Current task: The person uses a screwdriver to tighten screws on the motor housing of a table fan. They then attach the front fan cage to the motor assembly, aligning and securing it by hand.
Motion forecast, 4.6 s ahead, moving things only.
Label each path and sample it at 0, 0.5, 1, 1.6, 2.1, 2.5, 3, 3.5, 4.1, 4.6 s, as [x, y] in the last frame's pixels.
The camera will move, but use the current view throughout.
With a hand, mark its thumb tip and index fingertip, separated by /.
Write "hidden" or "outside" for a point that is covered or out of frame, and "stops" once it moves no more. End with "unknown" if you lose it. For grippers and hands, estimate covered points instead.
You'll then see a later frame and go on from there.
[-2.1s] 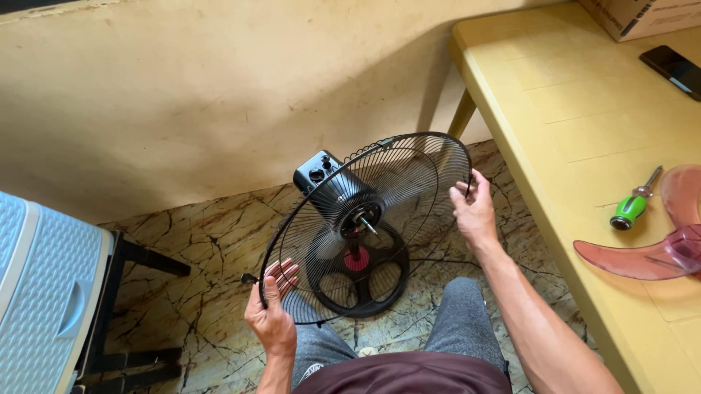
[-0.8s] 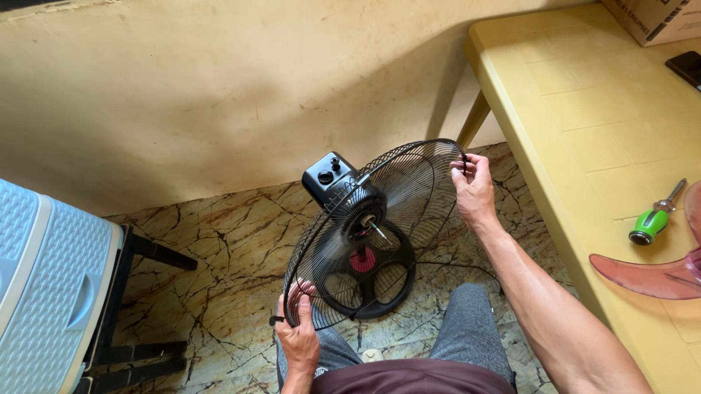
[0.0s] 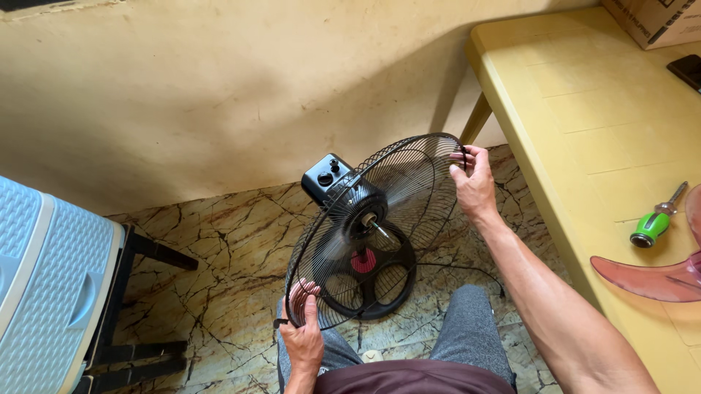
left hand: [310, 297]/[310, 286] [312, 297]/[311, 286] [312, 297]/[311, 287] [308, 298]/[307, 289] [307, 294]/[308, 286] [304, 293]/[304, 287] [302, 290]/[303, 284] [301, 285]/[301, 279] [297, 276]/[296, 266] [291, 267]/[292, 257]
right hand: [453, 165]/[462, 151] [452, 164]/[461, 148] [452, 164]/[461, 148] [452, 165]/[461, 151] [452, 166]/[461, 151] [453, 170]/[464, 155] [453, 173]/[465, 158] [458, 177]/[471, 163] [461, 176]/[473, 161] [465, 183]/[475, 168]

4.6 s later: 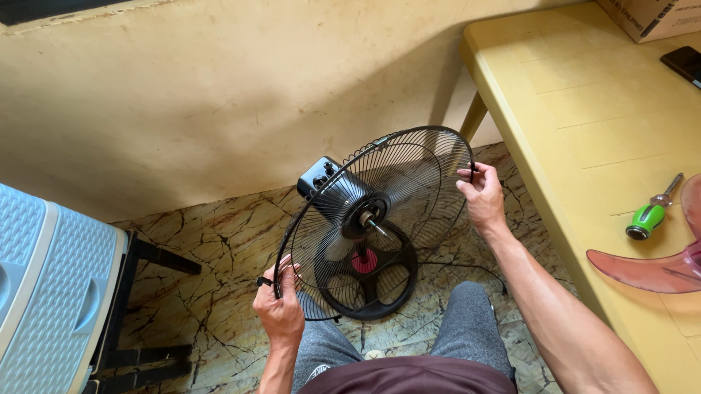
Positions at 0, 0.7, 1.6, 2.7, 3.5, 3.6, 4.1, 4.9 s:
black wire fan cage with rim clips: [367, 218] [378, 239] [414, 236] [537, 223] [587, 148] [582, 148] [603, 144] [603, 144]
left hand: [289, 269]/[290, 259] [279, 275]/[282, 265] [307, 257]/[318, 238] [439, 247]/[439, 216] [541, 198]/[518, 177] [545, 195]/[521, 175] [571, 190]/[549, 189] [546, 259]/[546, 252]
right hand: [460, 181]/[470, 166] [491, 200]/[495, 188] [534, 232]/[521, 230] outside/[700, 304] outside outside outside outside

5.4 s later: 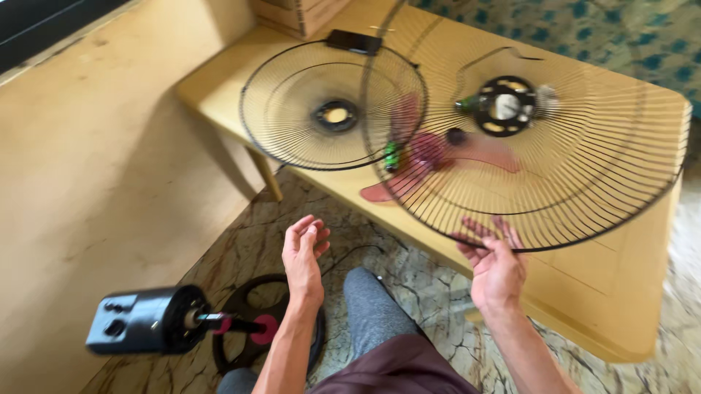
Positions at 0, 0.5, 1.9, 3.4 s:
black wire fan cage with slotted hub: [506, 106] [265, 182] [129, 330] [141, 329]
left hand: [310, 228]/[312, 219] [208, 274]/[205, 251] outside outside
right hand: [490, 238]/[492, 215] [373, 272]/[364, 244] [283, 273]/[296, 244] [198, 303]/[199, 302]

